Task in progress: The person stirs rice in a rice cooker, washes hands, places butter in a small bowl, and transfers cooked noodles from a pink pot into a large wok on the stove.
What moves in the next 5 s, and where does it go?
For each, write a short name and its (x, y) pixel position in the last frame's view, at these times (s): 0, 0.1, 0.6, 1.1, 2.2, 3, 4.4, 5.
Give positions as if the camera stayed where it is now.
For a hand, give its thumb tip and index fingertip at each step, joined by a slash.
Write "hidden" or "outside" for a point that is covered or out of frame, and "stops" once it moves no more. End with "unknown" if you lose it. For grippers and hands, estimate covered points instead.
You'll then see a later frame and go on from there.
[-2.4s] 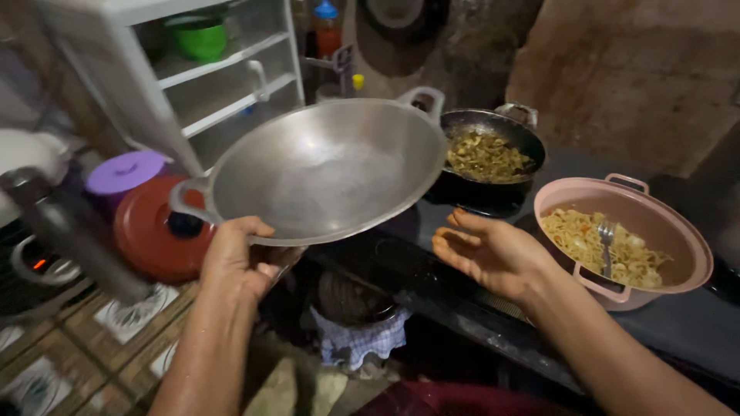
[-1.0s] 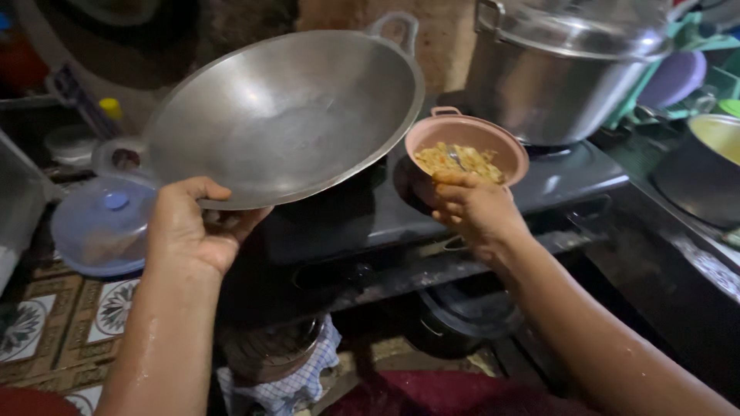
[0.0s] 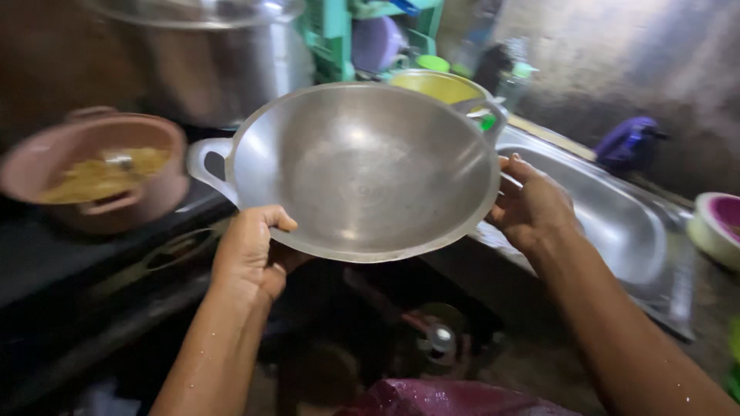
large silver wok: (364, 171) (397, 176) (469, 171) (531, 141) (591, 150) (551, 159) outside outside
purple cloth: (624, 141) (624, 141) (624, 141) (624, 141) (633, 157) (617, 128) (117, 222) outside
left hand: (290, 217)/(298, 204) (330, 220)/(329, 204) (411, 195)/(409, 185) (479, 158)/(466, 150) (547, 160)/(523, 156) (513, 183)/(489, 175) outside outside
right hand: (511, 162)/(499, 164) (541, 166)/(527, 170) (595, 180)/(581, 178) (645, 133)/(641, 133) (651, 135)/(651, 140) (652, 89)/(639, 94) (93, 165)/(84, 176) outside

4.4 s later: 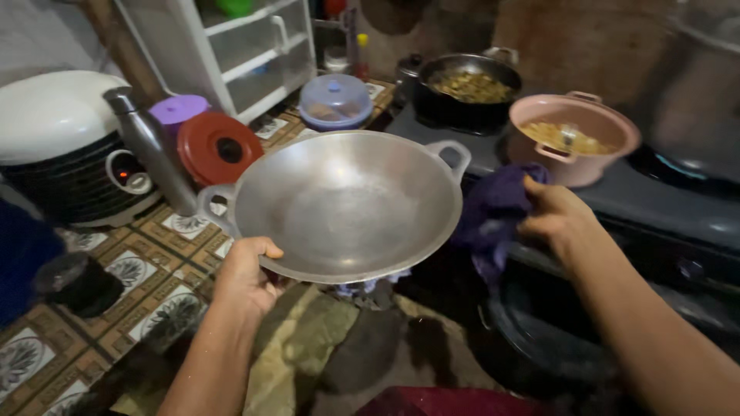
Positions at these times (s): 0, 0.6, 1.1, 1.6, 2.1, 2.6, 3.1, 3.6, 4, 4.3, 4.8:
large silver wok: (347, 206) (322, 120) (320, 82) (320, 67) (321, 61) (318, 30) (308, 59) (316, 76) (316, 90) (332, 76) (367, 52)
purple cloth: (497, 217) (438, 133) (445, 131) (450, 109) (456, 141) (453, 251) (421, 310) (414, 286) (414, 281) (417, 285) (453, 245)
black pan of vegetables: (467, 88) (467, 88) (467, 88) (467, 83) (455, 77) (350, 130) (334, 221) (365, 209) (361, 211) (363, 204) (363, 204)
left hand: (275, 247)/(281, 234) (266, 165)/(272, 160) (272, 124)/(279, 121) (275, 109)/(281, 106) (278, 103)/(283, 104) (288, 72)/(296, 82) (279, 95)/(289, 100) (286, 97)/(294, 102) (294, 103)/(301, 108) (303, 99)/(310, 104) (343, 93)/(351, 96)
right hand: (525, 180)/(513, 182) (471, 115)/(454, 105) (469, 110)/(463, 108) (456, 92)/(453, 94) (479, 113)/(478, 112) (456, 234)/(451, 232) (409, 305)/(405, 312) (417, 270)/(415, 271) (416, 263)/(413, 265) (426, 273)/(423, 278) (471, 235)/(466, 237)

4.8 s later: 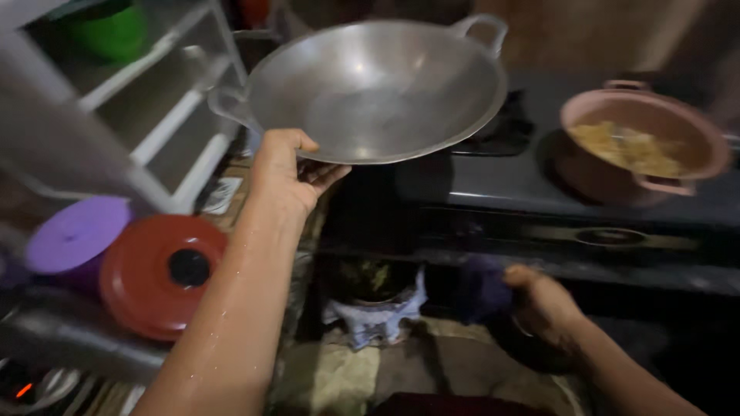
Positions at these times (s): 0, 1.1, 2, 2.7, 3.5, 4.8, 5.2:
large silver wok: (376, 91) (454, 90) (459, 93) stops
purple cloth: (483, 289) (599, 260) (592, 146) (625, 146) (558, 173) stops
pink pot: (642, 143) (642, 143) (554, 15) outside outside outside outside
metal fork: (624, 143) (624, 143) (624, 143) (624, 143) outside hidden hidden
cooked noodles: (627, 148) (627, 148) (540, 23) outside outside (461, 62) (461, 68)
left hand: (309, 140)/(318, 137) (411, 123)/(409, 117) outside/(438, 36) (395, 1)/(402, 14) (401, 1)/(407, 3) outside outside
right hand: (511, 278)/(504, 280) (636, 198)/(623, 198) (601, 67)/(588, 71) (637, 38)/(623, 60) (439, 40)/(445, 16) (511, 30)/(512, 31) (496, 25)/(480, 22)

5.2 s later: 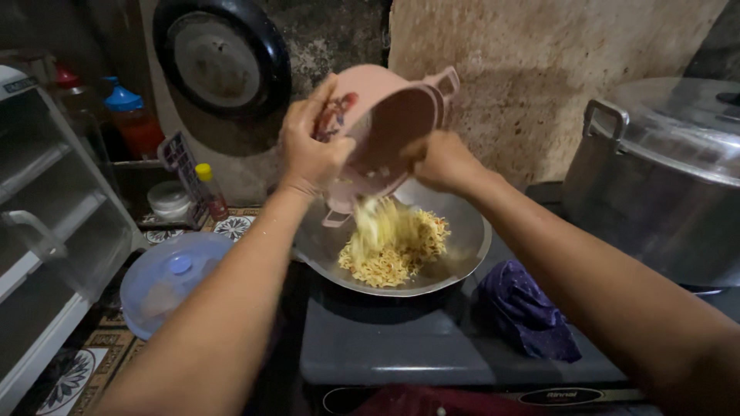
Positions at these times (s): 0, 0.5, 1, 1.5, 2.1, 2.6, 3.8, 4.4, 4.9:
pink pot: (384, 136) (358, 117) (348, 109) (356, 110) (354, 125) (356, 128) (367, 135) (385, 127) (389, 127)
metal fork: hidden hidden hidden (321, 169) (350, 143) (345, 116) hidden (348, 147) (340, 175)
left hand: (345, 139)/(333, 76) (303, 100)/(288, 73) (273, 81)/(293, 71) (283, 78)/(293, 75) (290, 85)/(307, 91) (289, 89)/(306, 87) (330, 96)/(310, 77) (345, 107)/(323, 69) (359, 112)/(331, 68)
right hand: (419, 167)/(402, 163) (374, 119)/(354, 96) (354, 163)/(329, 145) (349, 182)/(332, 173) (386, 137)/(373, 114) (373, 121)/(359, 109) (416, 146)/(403, 124) (383, 174)/(362, 148) (378, 214)/(353, 176)

